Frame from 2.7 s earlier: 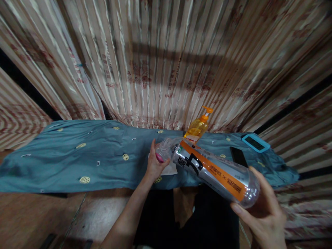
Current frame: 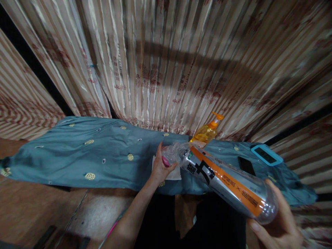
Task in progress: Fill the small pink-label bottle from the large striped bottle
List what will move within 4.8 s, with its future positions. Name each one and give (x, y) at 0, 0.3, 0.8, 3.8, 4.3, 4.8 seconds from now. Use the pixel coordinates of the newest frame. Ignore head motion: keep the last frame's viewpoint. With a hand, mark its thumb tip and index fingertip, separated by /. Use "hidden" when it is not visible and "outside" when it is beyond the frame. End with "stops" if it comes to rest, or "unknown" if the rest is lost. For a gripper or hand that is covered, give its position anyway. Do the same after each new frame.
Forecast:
right hand: (239, 211)/(263, 183) (242, 208)/(265, 182) (243, 205)/(269, 181) unknown

